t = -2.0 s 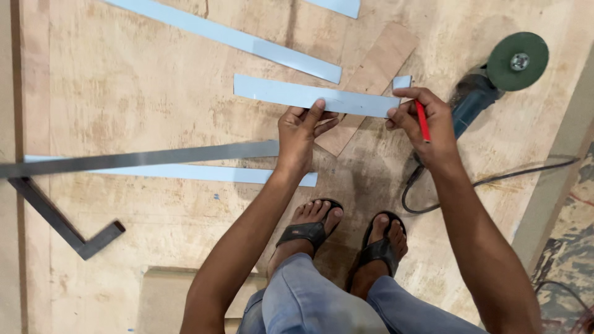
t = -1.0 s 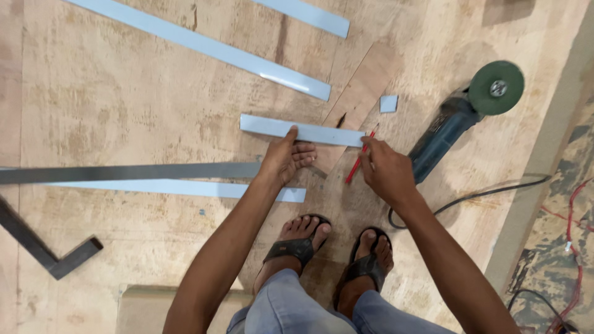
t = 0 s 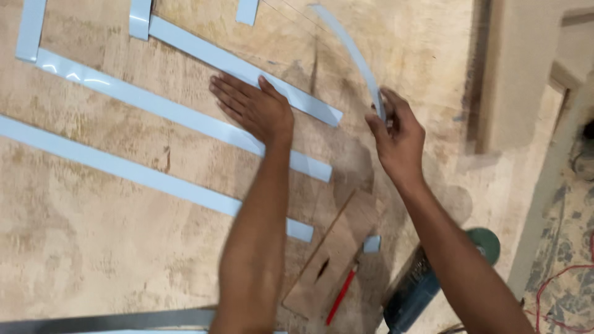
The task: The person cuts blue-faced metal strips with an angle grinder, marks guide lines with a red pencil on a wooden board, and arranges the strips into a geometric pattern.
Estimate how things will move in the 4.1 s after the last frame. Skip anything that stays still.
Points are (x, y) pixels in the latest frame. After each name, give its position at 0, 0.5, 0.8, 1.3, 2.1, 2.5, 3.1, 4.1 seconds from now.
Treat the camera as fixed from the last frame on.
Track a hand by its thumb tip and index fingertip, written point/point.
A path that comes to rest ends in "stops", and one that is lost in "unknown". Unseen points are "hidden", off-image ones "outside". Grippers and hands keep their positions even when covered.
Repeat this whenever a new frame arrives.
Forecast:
short blue-faced metal strip: (364, 63) outside (292, 8) (294, 8) (297, 7) (296, 13) (383, 243) (295, 321)
angle grinder with green disc: (422, 278) (422, 278) (422, 278) (422, 278) (422, 278) (422, 278) (422, 278) (434, 268)
left hand: (257, 74)/(216, 74) (258, 63)/(218, 63) (260, 66)/(220, 65) (261, 63)/(219, 62) (262, 64)/(219, 63) (261, 63)/(219, 61) (233, 150)/(197, 114) (356, 299)/(342, 299)
right hand: (368, 115)/(383, 90) (310, 28)/outside (313, 38)/(310, 12) (315, 31)/(314, 11) (319, 33)/(319, 10) (318, 32)/(314, 5) (408, 253)/(402, 244) (410, 282)/(422, 266)

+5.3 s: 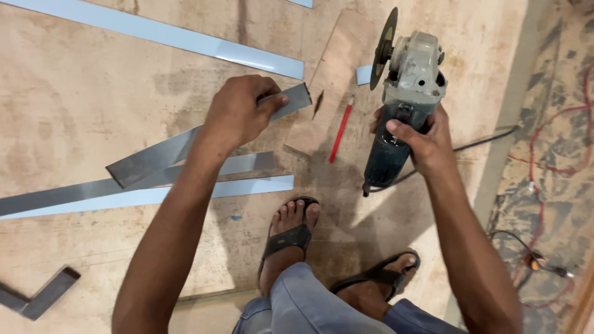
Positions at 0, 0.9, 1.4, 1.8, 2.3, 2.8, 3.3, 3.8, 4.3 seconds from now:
short blue-faced metal strip: (210, 135) (207, 144) (209, 144) (213, 145) (212, 150) (211, 154) (221, 154) (216, 157) (215, 156)
angle grinder with green disc: (405, 109) (364, 136) (336, 146) (340, 144) (347, 141) (368, 126) (342, 151) (348, 142) (351, 142)
left hand: (286, 97)/(277, 99) (271, 94)/(270, 100) (269, 94)/(269, 95) (272, 97)/(272, 99) (273, 109)/(272, 112) (263, 105)/(259, 111) (267, 107)/(264, 113) (273, 119)/(268, 123) (271, 117)/(267, 119)
right hand: (389, 122)/(389, 107) (354, 165)/(368, 127) (333, 174)/(347, 139) (336, 172)/(351, 138) (343, 171)/(356, 132) (358, 159)/(374, 120) (343, 179)/(356, 141) (346, 173)/(359, 136) (351, 175)/(364, 135)

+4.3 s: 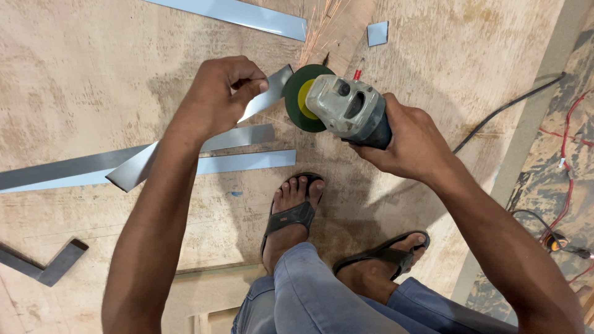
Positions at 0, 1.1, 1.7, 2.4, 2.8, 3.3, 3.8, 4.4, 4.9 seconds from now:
short blue-faced metal strip: (206, 128) (211, 126) (201, 115) (217, 127) (215, 131) (214, 133) (210, 123) (217, 125) (216, 122)
angle grinder with green disc: (358, 113) (363, 106) (368, 109) (346, 122) (357, 115) (357, 114) (357, 111) (350, 117) (354, 115)
left hand: (267, 85)/(264, 86) (270, 84)/(267, 89) (240, 66)/(243, 71) (263, 72)/(263, 78) (268, 79)/(267, 87) (271, 84)/(270, 91) (256, 68)/(256, 72) (267, 76)/(266, 83) (263, 72)/(262, 79)

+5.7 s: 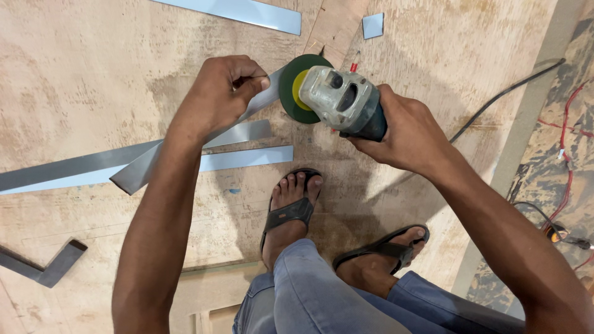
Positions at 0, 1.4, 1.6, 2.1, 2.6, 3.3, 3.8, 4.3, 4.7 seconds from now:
short blue-faced metal strip: (206, 128) (243, 54) (259, 47) (269, 52) (260, 92) (241, 87) (214, 23) (198, 7) (230, 26)
angle grinder with green disc: (353, 104) (408, 68) (436, 66) (436, 73) (455, 77) (364, 99) (400, 83) (410, 75) (166, 120)
left hand: (266, 81)/(266, 86) (181, 17)/(187, 35) (205, 45)/(206, 57) (308, 71)/(310, 42) (307, 53)/(303, 52) (288, 33)/(286, 34) outside outside (181, 55)/(180, 59)
right hand: (354, 144)/(368, 96) (389, 104)/(410, 62) (410, 87)/(434, 49) (420, 81)/(430, 61) (462, 69)/(438, 76) (359, 132)/(379, 93) (379, 111)/(407, 74) (395, 110)/(422, 72) (204, 155)/(203, 104)

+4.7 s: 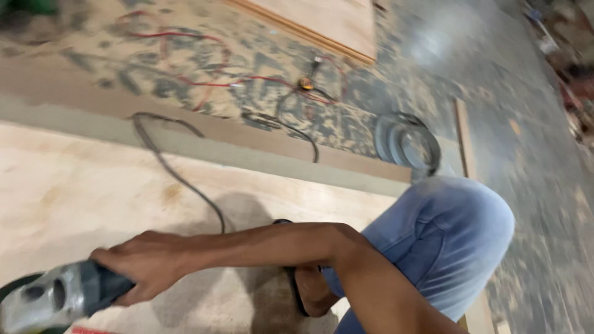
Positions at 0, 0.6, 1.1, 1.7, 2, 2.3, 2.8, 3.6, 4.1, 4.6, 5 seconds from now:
short blue-faced metal strip: (116, 186) (152, 183) (162, 201) (166, 203) (166, 205) (164, 201) (163, 204) (164, 206) (167, 206) (159, 205) (159, 205)
angle grinder with green disc: (79, 292) (275, 159) (255, 167) (255, 171) (256, 169) (254, 171) (253, 170) (259, 165) (260, 162) (264, 161) (263, 158)
left hand: (110, 217)/(111, 220) (163, 132)/(164, 132) (177, 149)/(184, 152) (182, 151)/(186, 152) (186, 154)/(188, 154) (182, 153)/(187, 154) (183, 158)/(187, 159) (187, 166)/(189, 166) (189, 169)/(192, 169) (179, 163)/(184, 164) (178, 160)/(183, 162)
right hand: (125, 297)/(108, 260) (276, 183)/(282, 150) (267, 194)/(268, 157) (269, 197)/(269, 160) (270, 195)/(270, 160) (267, 197)/(268, 161) (264, 197)/(263, 160) (267, 192)/(270, 157) (268, 193)/(273, 159) (272, 191)/(276, 156) (274, 188)/(278, 152)

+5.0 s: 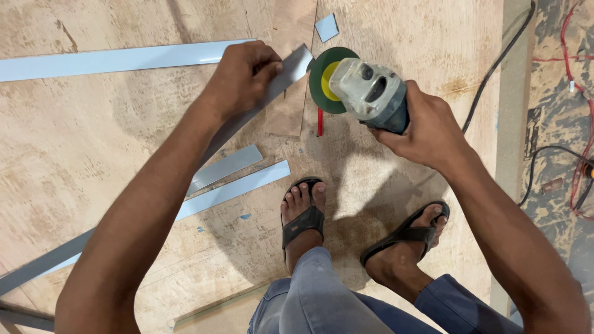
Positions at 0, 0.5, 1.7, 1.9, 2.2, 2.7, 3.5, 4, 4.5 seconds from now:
short blue-faced metal strip: (243, 113) (249, 116) (246, 118) (246, 120) (249, 117) (231, 95) (242, 116) (241, 99) (249, 91)
angle grinder with green disc: (377, 96) (375, 95) (363, 94) (364, 96) (367, 97) (380, 93) (407, 95) (395, 105) (381, 111)
left hand: (281, 66)/(282, 71) (290, 77)/(290, 76) (281, 79)/(281, 84) (282, 79)/(280, 83) (283, 75)/(283, 76) (264, 60)/(260, 62) (273, 71)/(270, 82) (282, 76)/(273, 90) (289, 72)/(275, 85)
right hand: (376, 134)/(397, 94) (375, 133)/(394, 91) (366, 130)/(381, 89) (367, 132)/(384, 93) (371, 133)/(388, 98) (379, 130)/(398, 94) (388, 113)/(399, 83) (400, 91)/(379, 95) (384, 115)/(364, 105)

